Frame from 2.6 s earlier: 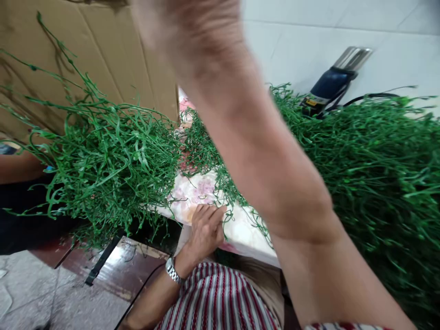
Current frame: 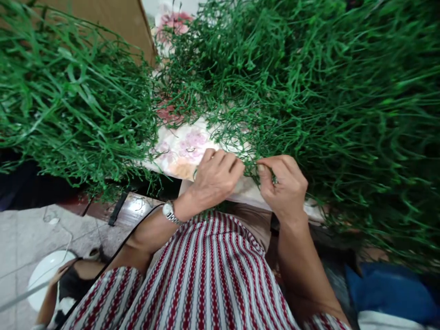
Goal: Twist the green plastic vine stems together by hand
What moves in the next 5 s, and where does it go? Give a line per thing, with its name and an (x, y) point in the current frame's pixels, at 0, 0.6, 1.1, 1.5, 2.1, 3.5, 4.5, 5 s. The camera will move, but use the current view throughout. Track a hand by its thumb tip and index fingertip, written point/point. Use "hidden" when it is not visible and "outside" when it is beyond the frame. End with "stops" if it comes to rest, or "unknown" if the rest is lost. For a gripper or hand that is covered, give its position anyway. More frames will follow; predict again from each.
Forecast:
bunch of green plastic vine stems: (250, 169) (263, 171) (261, 177) (244, 169) (230, 183) (239, 195) (208, 215) (229, 194)
left hand: (236, 168)/(236, 168) (252, 171)/(253, 173) (251, 174)/(252, 174) (227, 157)/(234, 162) (223, 172)/(226, 164) (234, 192)/(236, 193) (212, 197)/(209, 209) (229, 185)/(223, 188)
right hand: (262, 168)/(256, 166) (265, 172)/(257, 170) (258, 173)/(255, 171) (264, 173)/(259, 169) (248, 189)/(242, 183) (244, 196)/(242, 190) unknown

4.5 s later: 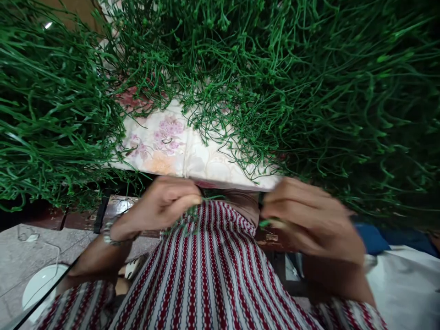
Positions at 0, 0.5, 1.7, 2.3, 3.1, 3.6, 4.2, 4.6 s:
bunch of green plastic vine stems: (192, 216) (214, 187) (190, 222) (214, 195) (211, 202) (215, 192) (212, 197) (222, 187)
left hand: (194, 196)/(192, 210) (212, 178)/(207, 182) (200, 211)/(200, 219) (217, 185)/(218, 180) (209, 201)/(206, 207) (215, 189)/(218, 185) (220, 173)/(218, 156) (226, 174)/(226, 169)

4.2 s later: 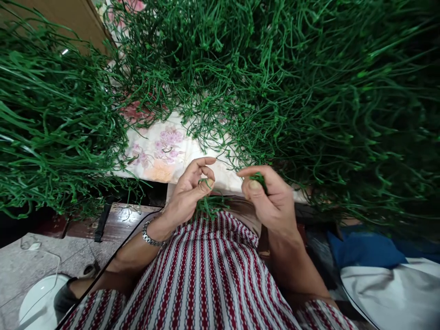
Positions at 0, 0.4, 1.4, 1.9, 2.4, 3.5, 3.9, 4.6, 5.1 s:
bunch of green plastic vine stems: (209, 203) (218, 193) (219, 203) (217, 194) (219, 189) (225, 205) (222, 251) (213, 197) (217, 195)
left hand: (216, 180)/(215, 163) (222, 180)/(222, 176) (208, 176)/(206, 182) (217, 165)/(214, 170) (224, 173)/(225, 162) (222, 210)/(213, 219) (217, 252)/(211, 266) (214, 189)/(216, 194) (214, 189)/(218, 186)
right hand: (240, 184)/(234, 177) (218, 192)/(223, 195) (242, 192)/(239, 194) (250, 180)/(246, 173) (222, 184)/(221, 181) (219, 216)/(229, 215) (226, 260)/(242, 251) (224, 193)/(221, 193) (212, 197)/(221, 199)

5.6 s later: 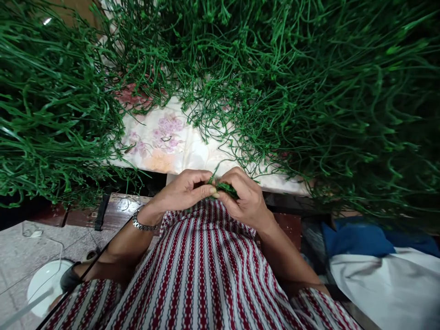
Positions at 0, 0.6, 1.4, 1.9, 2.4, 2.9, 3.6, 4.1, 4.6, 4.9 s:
bunch of green plastic vine stems: (219, 187) (218, 216) (213, 187) (213, 189) (209, 181) (206, 182) (215, 188) (218, 192) (198, 197) (208, 191)
left hand: (220, 190)/(212, 196) (219, 215)/(199, 222) (211, 173)/(207, 183) (207, 167)/(206, 183) (192, 136)/(189, 154) (191, 126)/(192, 146) (206, 181)/(209, 182) (211, 186)/(204, 194) (199, 189)/(195, 192) (211, 178)/(205, 185)
right hand: (215, 193)/(219, 192) (221, 221)/(233, 221) (221, 186)/(217, 186) (211, 196)/(227, 204) (237, 199)/(239, 205) (202, 187)/(204, 170) (212, 181)/(217, 178) (213, 187)/(215, 185) (216, 194)/(215, 197) (201, 188)/(212, 183)

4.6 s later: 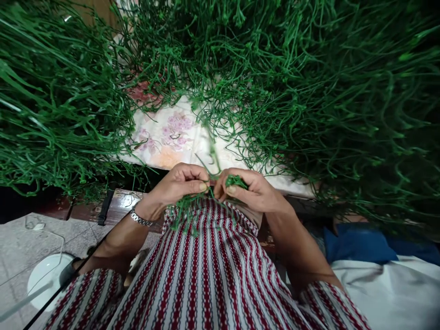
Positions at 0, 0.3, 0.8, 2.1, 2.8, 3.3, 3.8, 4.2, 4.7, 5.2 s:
bunch of green plastic vine stems: (208, 194) (216, 188) (222, 178) (219, 177) (225, 163) (231, 169) (230, 171) (232, 174) (232, 179) (225, 166)
left hand: (209, 186)/(204, 189) (220, 176)/(214, 183) (225, 172)/(214, 179) (228, 148)/(220, 155) (232, 138)/(225, 140) (232, 134)/(228, 141) (232, 135)/(225, 146) (231, 137)/(225, 149) (227, 140)/(221, 153) (232, 149)/(221, 163)
right hand: (226, 191)/(224, 195) (210, 185)/(220, 181) (221, 177)/(229, 183) (230, 175)/(232, 181) (218, 155)/(221, 152) (233, 152)/(232, 154) (233, 155)/(233, 157) (228, 158)/(230, 159) (234, 160)/(233, 162) (225, 156)/(237, 161)

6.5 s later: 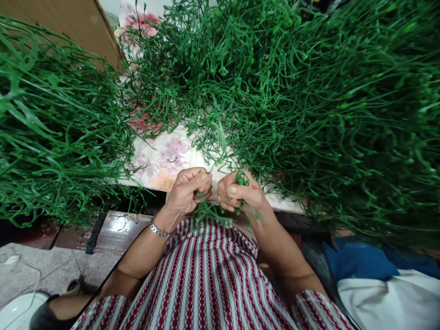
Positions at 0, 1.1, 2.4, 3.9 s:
bunch of green plastic vine stems: (216, 202) (206, 203) (214, 197) (202, 198)
left hand: (211, 174)/(202, 190) (197, 153)/(195, 171) (202, 153)/(203, 171) (199, 159)/(197, 174)
right hand: (226, 190)/(231, 199) (213, 203)/(220, 205) (205, 183)/(211, 187) unknown

